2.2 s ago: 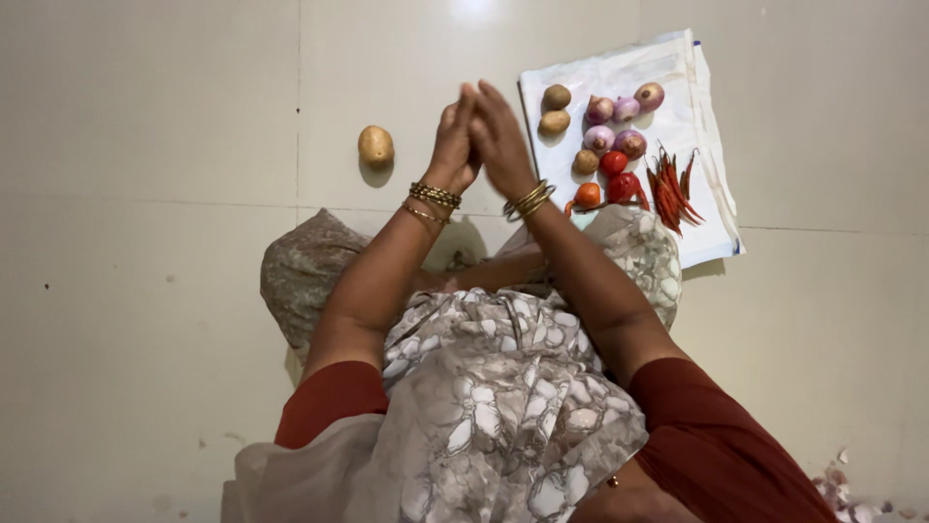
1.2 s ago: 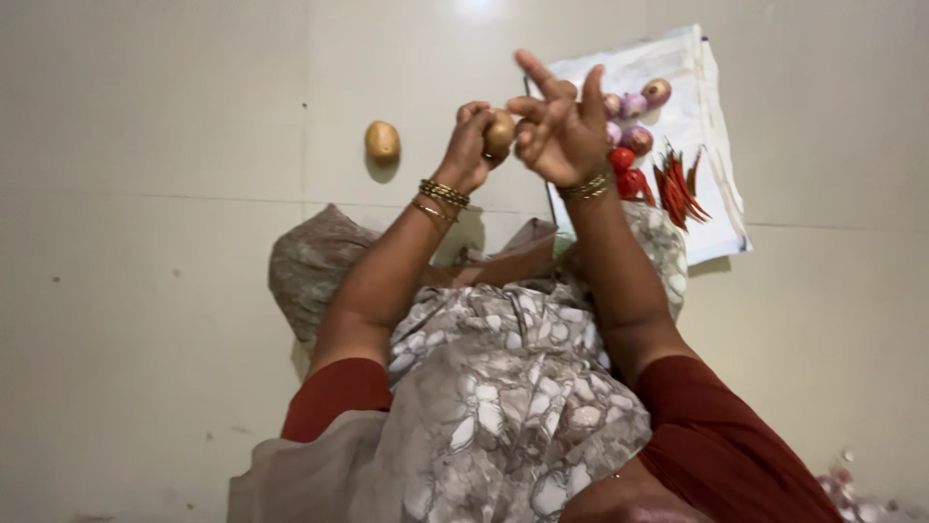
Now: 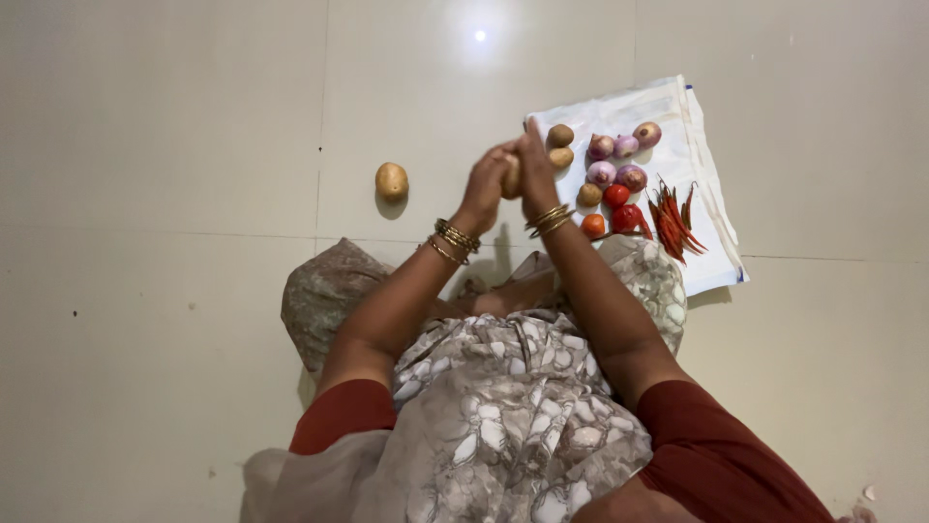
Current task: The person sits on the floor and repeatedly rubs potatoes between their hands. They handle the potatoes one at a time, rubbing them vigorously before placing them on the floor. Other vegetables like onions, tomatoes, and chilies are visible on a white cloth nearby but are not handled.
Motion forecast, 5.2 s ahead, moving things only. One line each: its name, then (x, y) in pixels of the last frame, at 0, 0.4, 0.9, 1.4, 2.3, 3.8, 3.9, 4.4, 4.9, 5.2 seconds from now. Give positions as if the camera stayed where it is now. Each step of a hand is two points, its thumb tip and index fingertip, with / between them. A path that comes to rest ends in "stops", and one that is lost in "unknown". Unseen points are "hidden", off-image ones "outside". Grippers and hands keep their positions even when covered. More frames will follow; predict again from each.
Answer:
large light brown potato: (511, 176) (489, 154) (511, 180) (509, 176) (490, 158) (501, 170) (516, 175) (478, 155) (498, 158) (489, 185)
left hand: (510, 155)/(524, 146) (490, 143)/(484, 134) (509, 154)/(521, 143) (515, 164)/(500, 155) (480, 137)/(486, 139) (484, 146)/(502, 143) (495, 147)/(516, 147) (460, 139)/(484, 145) (488, 141)/(502, 140) (451, 102)/(458, 106)
right hand: (522, 135)/(532, 122) (499, 153)/(506, 123) (527, 140)/(527, 121) (528, 140)/(526, 146) (500, 162)/(493, 150) (515, 144)/(496, 137) (531, 132)/(498, 140) (477, 186)/(488, 153) (496, 155)/(507, 133) (478, 183)/(496, 165)

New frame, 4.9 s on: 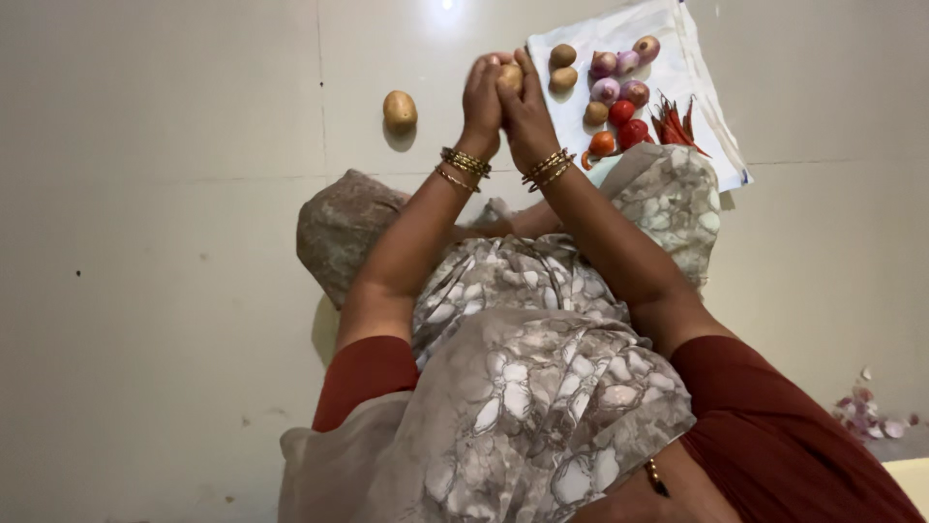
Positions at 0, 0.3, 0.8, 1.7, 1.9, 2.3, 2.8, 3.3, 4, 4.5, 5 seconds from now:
large light brown potato: (509, 80) (497, 116) (457, 79) (437, 102) stops
oval light brown potato: (563, 78) (563, 78) (563, 78) hidden hidden hidden (573, 89) hidden hidden hidden (498, 36)
left hand: (494, 61)/(510, 59) (449, 14)/(457, 19) (415, 8)/(423, 4) (506, 21)/(505, 21) (531, 38)/(529, 38) (555, 61)/(551, 64) (521, 102)/(517, 99) (499, 30)/(510, 32) (520, 59)/(529, 39) (550, 76)/(561, 59) (476, 47)/(478, 26)
right hand: (504, 77)/(516, 50) (483, 113)/(502, 90) (446, 89)/(452, 61) (577, 81)/(583, 76) (582, 93)/(588, 85) (586, 114)/(586, 99) (570, 54)/(551, 81) (509, 95)/(506, 43) (527, 55)/(544, 7) (555, 45)/(552, 15) (492, 112)/(486, 63)

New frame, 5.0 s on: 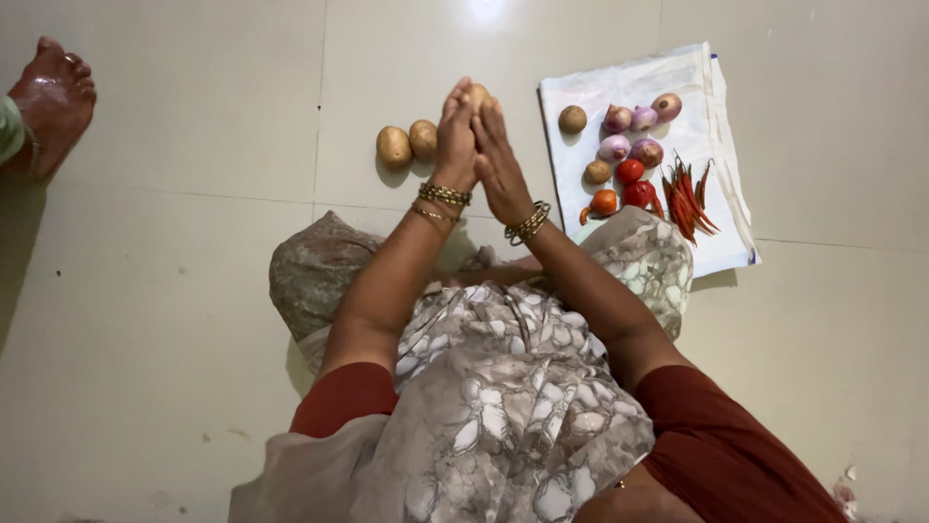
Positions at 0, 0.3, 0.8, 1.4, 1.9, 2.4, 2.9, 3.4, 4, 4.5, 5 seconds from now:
oval light brown potato: (478, 99) hidden hidden hidden (483, 107) (539, 154) (513, 124) (513, 131) (481, 110) (544, 141) (519, 122)
left hand: (471, 97)/(474, 79) (507, 114)/(528, 105) (502, 109)/(506, 99) (541, 135)/(550, 116) (466, 92)/(480, 83) (524, 128)/(547, 124) (502, 103)/(521, 113) (506, 95)/(533, 108) (459, 85)/(487, 80) (546, 135)/(551, 112) (486, 100)/(517, 82)
right hand: (480, 156)/(478, 112) (521, 113)/(538, 72) (506, 117)/(516, 82) (544, 104)/(540, 72) (480, 162)/(488, 111) (581, 97)/(581, 74) (507, 142)/(516, 130) (525, 97)/(512, 92) (485, 131)/(485, 93) (572, 86)/(560, 72) (503, 123)/(510, 79)

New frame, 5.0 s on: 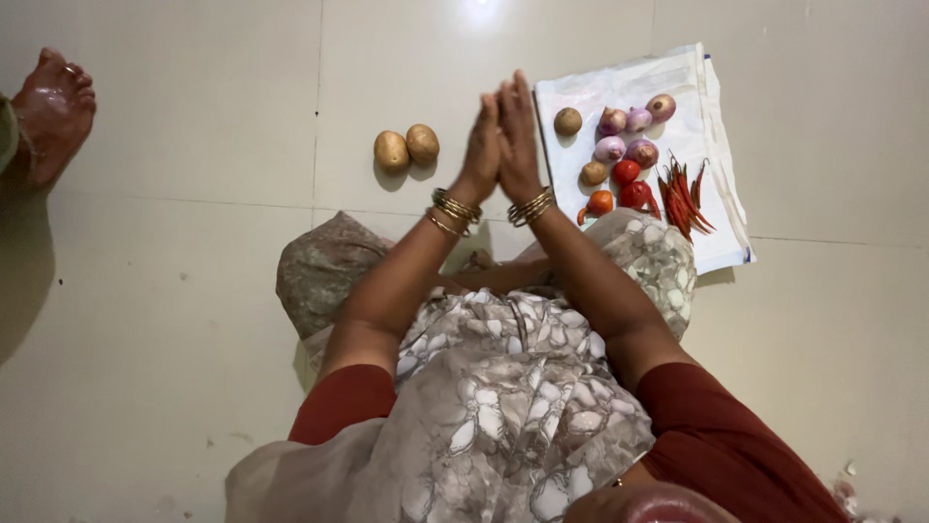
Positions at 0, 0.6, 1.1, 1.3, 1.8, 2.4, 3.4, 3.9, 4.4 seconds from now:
oval light brown potato: (515, 122) (480, 98) (541, 147) (534, 143) (518, 133) (498, 122) (469, 106) (534, 141) (534, 144)
left hand: (481, 100)/(512, 82) (472, 94)/(484, 81) (540, 138)/(548, 118) (494, 109)/(505, 94) (508, 118)/(524, 105) (486, 114)/(493, 112) (452, 96)/(465, 89) (530, 129)/(540, 117) (498, 108)/(518, 96)
right hand: (499, 123)/(504, 79) (485, 149)/(489, 98) (575, 88)/(586, 58) (503, 114)/(517, 75) (517, 107)/(512, 83) (506, 121)/(499, 97) (472, 162)/(473, 116) (562, 89)/(575, 60) (507, 113)/(521, 71)

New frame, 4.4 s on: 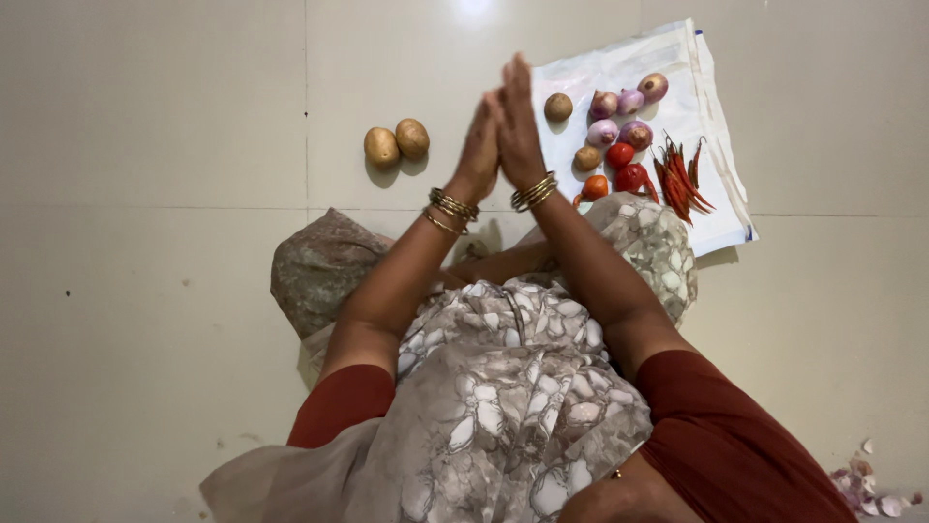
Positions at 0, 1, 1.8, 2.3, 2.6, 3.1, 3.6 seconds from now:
oval light brown potato: (526, 133) (525, 139) (530, 142) (461, 93) (502, 126) hidden hidden
left hand: (487, 99)/(507, 85) (527, 124)/(533, 108) (528, 128)/(539, 110) (444, 83)/(454, 68) (482, 106)/(515, 99) (487, 105)/(503, 99) (488, 106)/(505, 99)
right hand: (496, 103)/(509, 59) (550, 73)/(551, 45) (549, 74)/(560, 40) (463, 157)/(464, 108) (513, 105)/(507, 72) (503, 111)/(500, 78) (497, 122)/(509, 72)

